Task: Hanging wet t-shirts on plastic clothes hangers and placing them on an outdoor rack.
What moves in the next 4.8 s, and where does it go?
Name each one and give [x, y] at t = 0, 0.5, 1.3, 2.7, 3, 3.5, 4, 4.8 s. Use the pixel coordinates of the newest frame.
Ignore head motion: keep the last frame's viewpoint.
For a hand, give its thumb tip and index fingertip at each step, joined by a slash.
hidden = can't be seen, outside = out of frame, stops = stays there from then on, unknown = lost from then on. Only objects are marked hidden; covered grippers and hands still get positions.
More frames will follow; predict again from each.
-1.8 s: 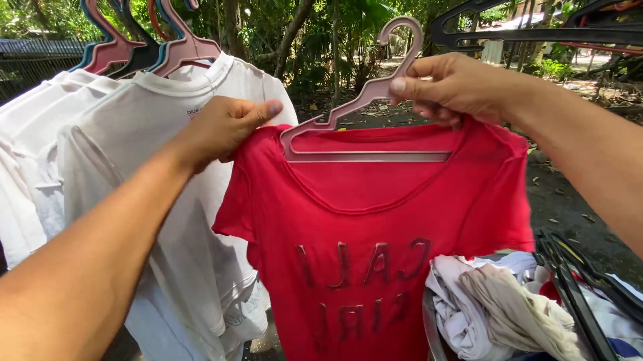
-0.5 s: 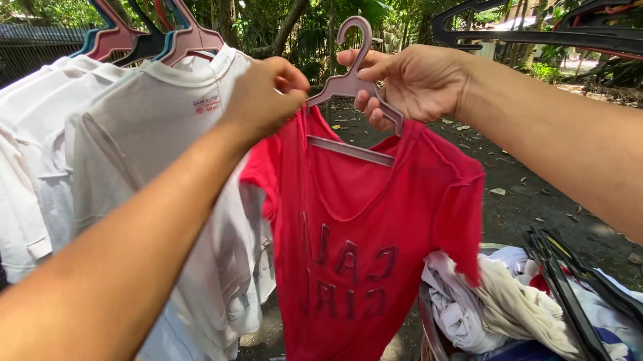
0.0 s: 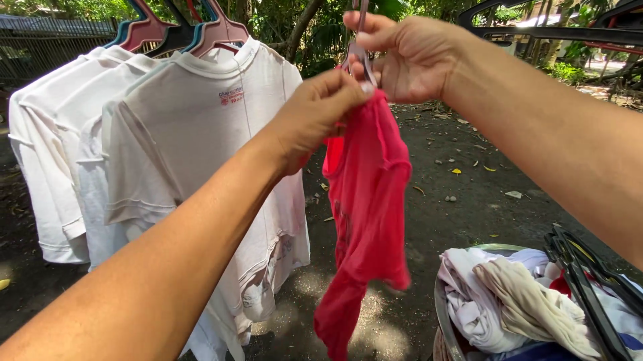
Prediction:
red t-shirt: [367, 206] [296, 191] [232, 195] [379, 239] stops
pink plastic hanger: [359, 62] [304, 56] [215, 46] hidden hidden hidden hidden hidden
gray striped t-shirt: hidden hidden hidden outside outside outside outside [601, 208]
bunch of black hangers: [591, 286] [591, 286] [591, 286] outside outside outside outside outside
left hand: [372, 89]/[364, 108] [262, 5]/[266, 23] [200, 116]/[194, 73] [573, 246]/[581, 250] [559, 254]/[565, 257] outside outside [560, 127]/[583, 137]
right hand: [358, 36]/[348, 20] outside/[287, 4] [232, 85]/[222, 33] outside outside outside outside outside

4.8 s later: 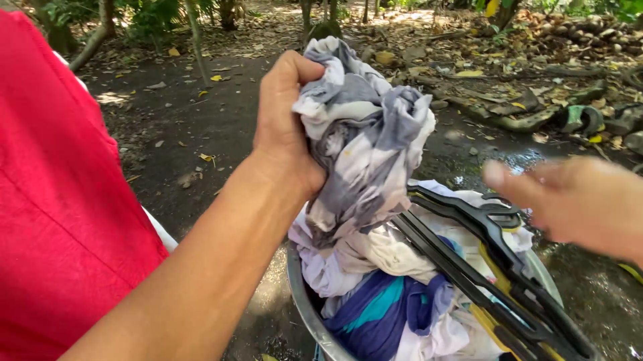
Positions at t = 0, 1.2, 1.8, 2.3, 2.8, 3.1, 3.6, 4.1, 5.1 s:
gray striped t-shirt: [362, 140] [204, 118] [254, 108] [191, 124] [224, 151] [198, 175] [150, 180] [155, 192] [147, 192]
left hand: [318, 61]/[337, 69] [124, 66]/[157, 98] outside outside [162, 130]/[181, 144] [140, 110]/[154, 128] [45, 6]/[67, 52] [34, 75]/[11, 95] [72, 64]/[97, 75]
right hand: [475, 188]/[497, 200] [275, 44]/[271, 85] [321, 14]/[288, 41] [257, 106]/[256, 99] [176, 28]/[180, 34] [156, 33]/[165, 43] [165, 12]/[194, 46] [175, 25]/[184, 43] outside/[110, 0]

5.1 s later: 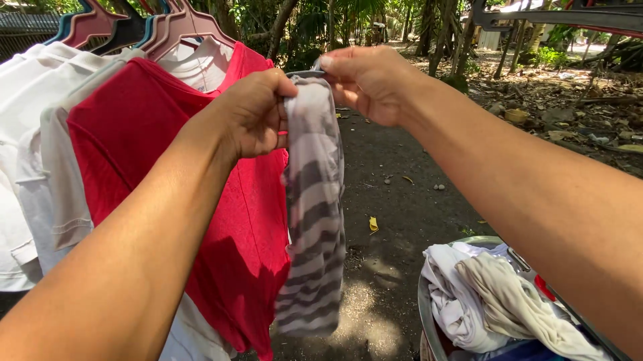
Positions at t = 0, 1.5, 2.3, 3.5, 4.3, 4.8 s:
gray striped t-shirt: [313, 201] [319, 228] [341, 221] [341, 206] [330, 233] [324, 232]
black plastic hanger: [558, 15] [558, 15] [558, 15] [558, 15] [558, 15] [521, 18]
left hand: [295, 98]/[307, 107] [318, 60]/[363, 124] [301, 168]/[276, 169] [349, 28]/[356, 50] [318, 112]/[324, 134] [355, 131]/[356, 132]
right hand: [332, 54]/[331, 56] [327, 98]/[345, 92] [422, 102]/[396, 106] [362, 182]/[367, 185] [375, 162]/[370, 154] [496, 11]/[485, 16]

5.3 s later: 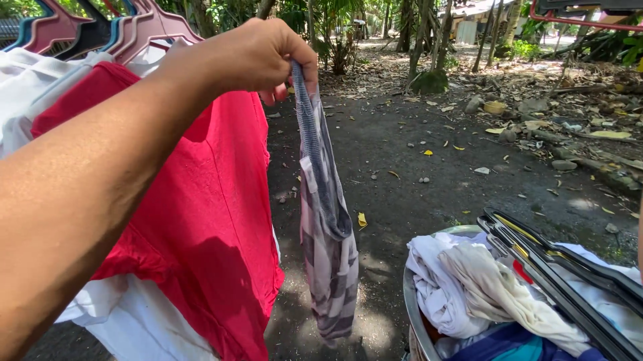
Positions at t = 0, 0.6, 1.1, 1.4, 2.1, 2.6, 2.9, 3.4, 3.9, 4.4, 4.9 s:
gray striped t-shirt: [327, 216] [310, 227] [301, 237] [293, 234] [323, 235] [366, 217] [383, 209] [351, 222] [346, 231] [342, 206] [281, 235]
black plastic hanger: [457, 33] [449, 47] [382, 76] [379, 121] [179, 93] [252, 134] [291, 134] [339, 130] [324, 138] [312, 65] [318, 89]
left hand: [292, 73]/[318, 83] [325, 103]/[353, 94] [335, 112]/[343, 119] [311, 139]/[320, 127] [287, 122]/[286, 118] [306, 223]/[294, 226] [281, 216]/[287, 224] [249, 161]/[249, 164] [294, 140]/[288, 138] [319, 89]/[320, 110] [308, 95]/[314, 127]
right hand: [641, 15]/[638, 28] outside/[453, 13] [412, 20]/[387, 73] [405, 93]/[389, 128] [219, 35]/[241, 107] [235, 91]/[283, 125] [281, 99]/[317, 125] [338, 113]/[371, 131] [313, 119]/[339, 138] [310, 48]/[296, 46] [311, 80]/[308, 70]

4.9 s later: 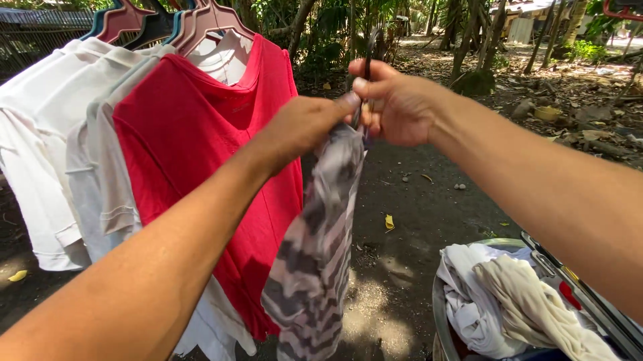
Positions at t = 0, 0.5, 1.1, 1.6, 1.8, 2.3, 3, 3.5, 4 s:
gray striped t-shirt: [316, 241] [305, 232] [248, 230] [213, 185] [209, 190] [203, 199] [317, 198] stops
black plastic hanger: [362, 95] [333, 108] [270, 83] [219, 49] [200, 37] [189, 53] hidden hidden hidden
bunch of black hangers: [578, 291] [578, 291] [578, 291] [578, 291] [578, 291] [578, 291] [578, 291] outside outside
left hand: [353, 102]/[355, 134] [278, 116]/[271, 122] [226, 100]/[224, 99] [163, 59]/[169, 63] [157, 62]/[159, 73] [120, 90]/[137, 56] [480, 212]/[490, 212] [565, 257]/[569, 255] [596, 263]/[594, 265]
right hand: [355, 85]/[352, 75] [322, 113]/[319, 96] [248, 74]/[254, 65] outside [188, 1]/[198, 19] [158, 29]/[195, 34] outside outside outside

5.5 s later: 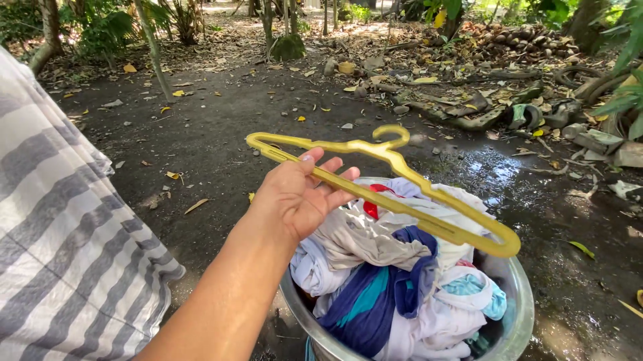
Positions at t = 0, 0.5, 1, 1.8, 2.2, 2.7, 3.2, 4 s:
yellow plastic hanger: [387, 180] [413, 182] [417, 188] [467, 226] [491, 197] [476, 170] [339, 138] [144, 91]
beige garment: [362, 241] [362, 241] [362, 241] [376, 247] [442, 199] [422, 232] [422, 232] hidden
white t-shirt: [313, 269] [313, 269] [313, 269] [313, 269] [313, 269] [332, 263] [246, 203] [31, 251]
left hand: [312, 155]/[324, 154] [324, 156]/[335, 149] [331, 160]/[338, 158] [342, 249]/[344, 210] [420, 168]/[397, 172] [336, 241]/[322, 238] [214, 119]/[225, 115] outside

